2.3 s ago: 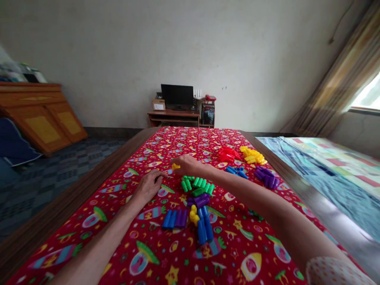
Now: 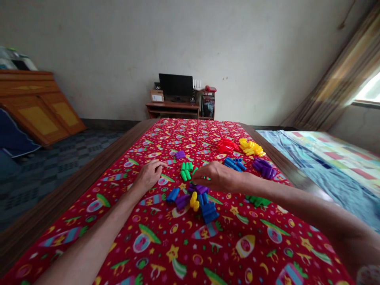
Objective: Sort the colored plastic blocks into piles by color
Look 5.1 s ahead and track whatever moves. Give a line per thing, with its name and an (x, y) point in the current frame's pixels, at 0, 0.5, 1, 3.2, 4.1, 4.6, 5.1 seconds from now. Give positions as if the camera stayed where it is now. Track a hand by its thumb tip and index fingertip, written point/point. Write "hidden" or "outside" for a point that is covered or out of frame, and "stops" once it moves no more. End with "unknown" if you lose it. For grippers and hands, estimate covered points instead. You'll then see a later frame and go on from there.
yellow block: (194, 202) (203, 165) hidden hidden hidden hidden hidden
small purple block: (180, 154) (180, 154) (180, 154) (258, 164) hidden hidden hidden
purple block: (201, 189) (201, 189) (201, 189) (201, 189) (224, 153) (257, 157) hidden
right hand: (193, 186)/(193, 189) (208, 166)/(205, 166) unknown

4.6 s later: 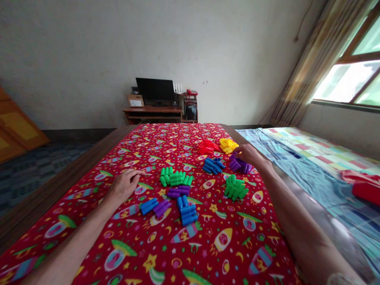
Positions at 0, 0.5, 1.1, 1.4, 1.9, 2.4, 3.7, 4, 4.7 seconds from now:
purple block: (184, 190) (184, 190) (180, 192) (177, 183) (222, 148) hidden hidden hidden hidden
purple block: (174, 192) (174, 192) (174, 192) (170, 184) (163, 180) (167, 181) hidden hidden hidden
blue block: (149, 206) (149, 206) (149, 206) (149, 206) (149, 206) (149, 206) (150, 205) (155, 199) (184, 180)
left hand: (139, 176)/(144, 176) (139, 176)/(144, 177) (139, 176)/(144, 178) (157, 174)/(163, 172) (171, 182)/(169, 183) (175, 184)/(174, 175) (149, 206)/(151, 203) (153, 204)/(160, 198) (186, 186)/(181, 172)
right hand: (237, 156)/(232, 154) (212, 158)/(209, 161) (188, 197)/(181, 194) (184, 186)/(180, 185) (221, 152)/(218, 153) (237, 150)/(240, 156) unknown

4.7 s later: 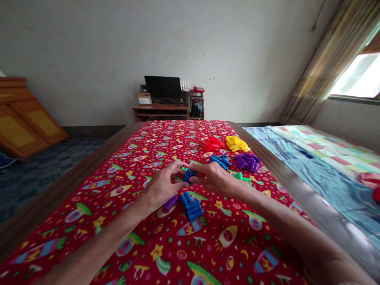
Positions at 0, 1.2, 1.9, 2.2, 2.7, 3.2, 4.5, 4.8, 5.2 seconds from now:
purple block: (171, 203) (186, 177) (236, 167) (258, 163) hidden hidden hidden hidden hidden
blue block: (195, 210) (195, 210) (195, 208) (200, 203) (202, 203) (194, 191) (218, 164) hidden hidden
blue block: (186, 199) (186, 199) (186, 204) (187, 198) (188, 201) (188, 206) (186, 201) (195, 186) (211, 161)
left hand: (192, 182)/(187, 167) (191, 184)/(188, 170) (191, 223)/(198, 203) (192, 206)/(194, 200) (198, 214)/(204, 189) (198, 196)/(195, 183) (188, 214)/(195, 200) (195, 190)/(192, 180) (199, 195)/(200, 198)

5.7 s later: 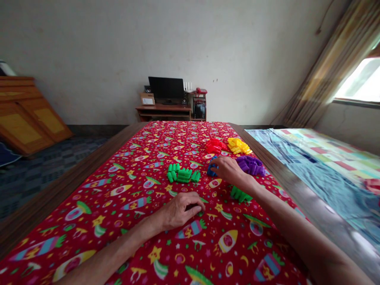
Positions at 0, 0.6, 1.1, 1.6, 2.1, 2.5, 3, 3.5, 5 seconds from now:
green block: (196, 177) (196, 177) (206, 180) hidden hidden hidden hidden hidden hidden
green block: (184, 178) (186, 178) (184, 181) (198, 191) (261, 184) (257, 188) hidden hidden hidden
green block: (186, 172) (186, 172) (186, 172) (186, 172) (187, 172) (187, 171) (193, 186) (243, 167) hidden
green block: (173, 172) (173, 172) (173, 172) (173, 172) (173, 171) (178, 178) (184, 185) (187, 187) (255, 182)
left hand: (201, 208)/(204, 212) (184, 183)/(192, 176) (187, 184)/(189, 179) (201, 196)/(197, 184) (192, 178)/(194, 170) (194, 175)/(191, 164) (192, 182)/(193, 172) (191, 188)/(191, 179) (218, 185)/(221, 184)
right hand: (213, 168)/(212, 167) (200, 181)/(197, 180) (209, 189)/(201, 183) unknown

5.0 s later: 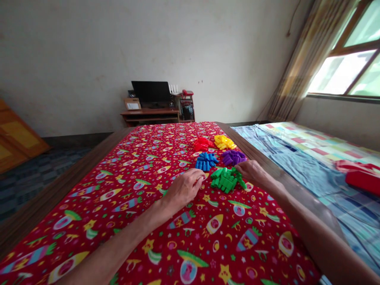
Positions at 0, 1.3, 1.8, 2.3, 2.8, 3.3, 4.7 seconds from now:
left hand: (203, 178)/(206, 178) (193, 193)/(198, 194) (170, 179)/(177, 178) (156, 177)/(161, 178) stops
right hand: (236, 167)/(246, 177) (229, 172)/(230, 176) (196, 210)/(203, 214) (159, 226)/(166, 223) (169, 194)/(174, 195) (170, 195)/(174, 195) (170, 198)/(173, 198)

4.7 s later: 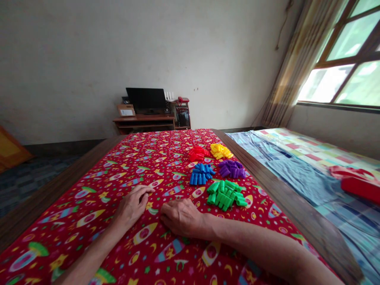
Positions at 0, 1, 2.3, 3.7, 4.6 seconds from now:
pile of red blocks: (199, 154) (199, 154) (199, 154) (168, 165) (160, 202)
pile of yellow blocks: (221, 151) (221, 151) (221, 151) (194, 171) (155, 176)
pile of blue blocks: (202, 174) (202, 174) (150, 181) (139, 193) (131, 196)
pile of purple blocks: (232, 169) (224, 170) (186, 166) (186, 166) (141, 238)
pile of green blocks: (226, 194) (226, 194) (168, 212) (160, 202) (155, 221)
left hand: (148, 194)/(153, 193) (148, 194)/(153, 193) (182, 188)/(185, 181) (105, 182)/(114, 179) (117, 182)/(127, 173)
right hand: (162, 219)/(165, 218) (227, 152)/(217, 161) (237, 150)/(230, 157) (163, 154)/(159, 161) unknown

